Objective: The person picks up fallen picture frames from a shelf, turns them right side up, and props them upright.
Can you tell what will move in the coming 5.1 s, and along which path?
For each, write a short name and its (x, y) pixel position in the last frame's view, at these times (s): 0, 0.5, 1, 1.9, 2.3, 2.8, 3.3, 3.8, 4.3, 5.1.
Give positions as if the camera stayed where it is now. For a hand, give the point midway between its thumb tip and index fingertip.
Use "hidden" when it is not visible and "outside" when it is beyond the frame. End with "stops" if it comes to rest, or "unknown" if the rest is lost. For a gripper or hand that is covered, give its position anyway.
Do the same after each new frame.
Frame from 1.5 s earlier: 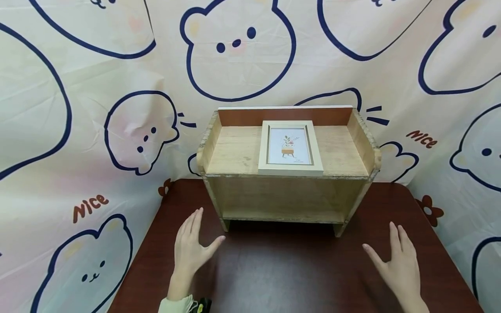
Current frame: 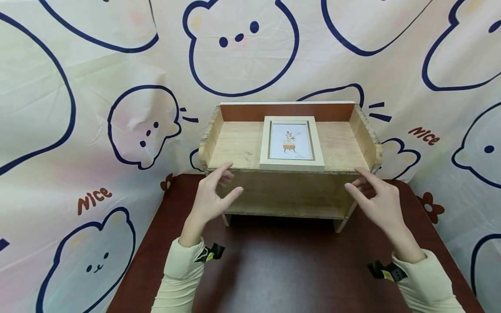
cream wooden picture frame with plant print: (291, 143) (291, 143) (291, 143) (291, 143) (291, 141) (291, 141) (292, 141) (291, 140) (292, 137) (290, 131)
left hand: (233, 176) (240, 155) (249, 139) (261, 134) (267, 138) (264, 144) (265, 145) (264, 145) (266, 141) (260, 129)
right hand: (346, 177) (337, 157) (327, 142) (313, 134) (306, 141) (306, 147) (306, 147) (305, 144) (306, 140) (305, 132)

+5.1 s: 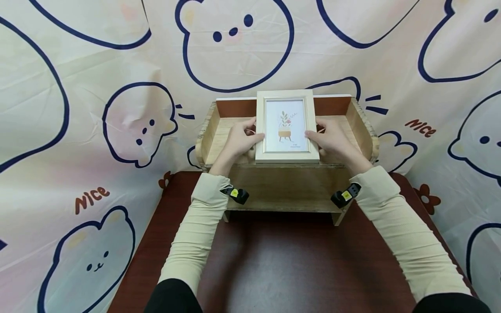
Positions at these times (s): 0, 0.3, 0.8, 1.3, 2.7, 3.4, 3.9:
cream wooden picture frame with plant print: (286, 126) (287, 123) (288, 120) (288, 118) (289, 108) stops
left hand: (257, 125) (257, 122) (257, 121) (256, 122) (256, 115) stops
right hand: (301, 127) (304, 125) (307, 123) (308, 121) (308, 112) (309, 111) (312, 110)

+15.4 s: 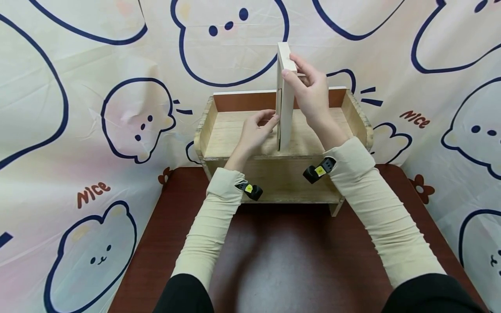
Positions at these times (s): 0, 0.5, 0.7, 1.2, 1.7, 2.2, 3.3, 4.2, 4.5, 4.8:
cream wooden picture frame with plant print: (286, 101) (285, 101) (285, 101) (285, 101) (286, 101) (285, 101) (285, 101) (276, 103) (273, 104) (269, 105)
left hand: (273, 114) (274, 115) (273, 115) (272, 120) (270, 130) (259, 129) (248, 123) (242, 126) (240, 128) (239, 129)
right hand: (282, 63) (282, 63) (282, 64) (282, 63) (282, 63) (281, 63) (281, 63) (263, 65) (256, 67) (251, 69)

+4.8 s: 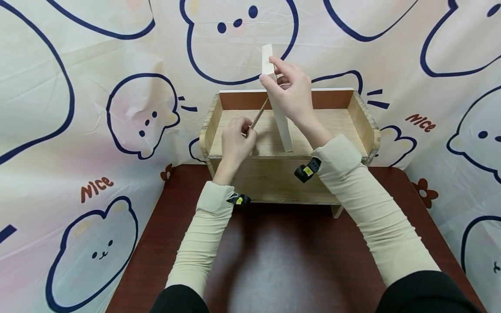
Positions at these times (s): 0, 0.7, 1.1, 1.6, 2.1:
left hand: (246, 128) (244, 130) (243, 130) (245, 127) (248, 104)
right hand: (261, 67) (252, 70) (250, 71) (257, 61) (258, 48)

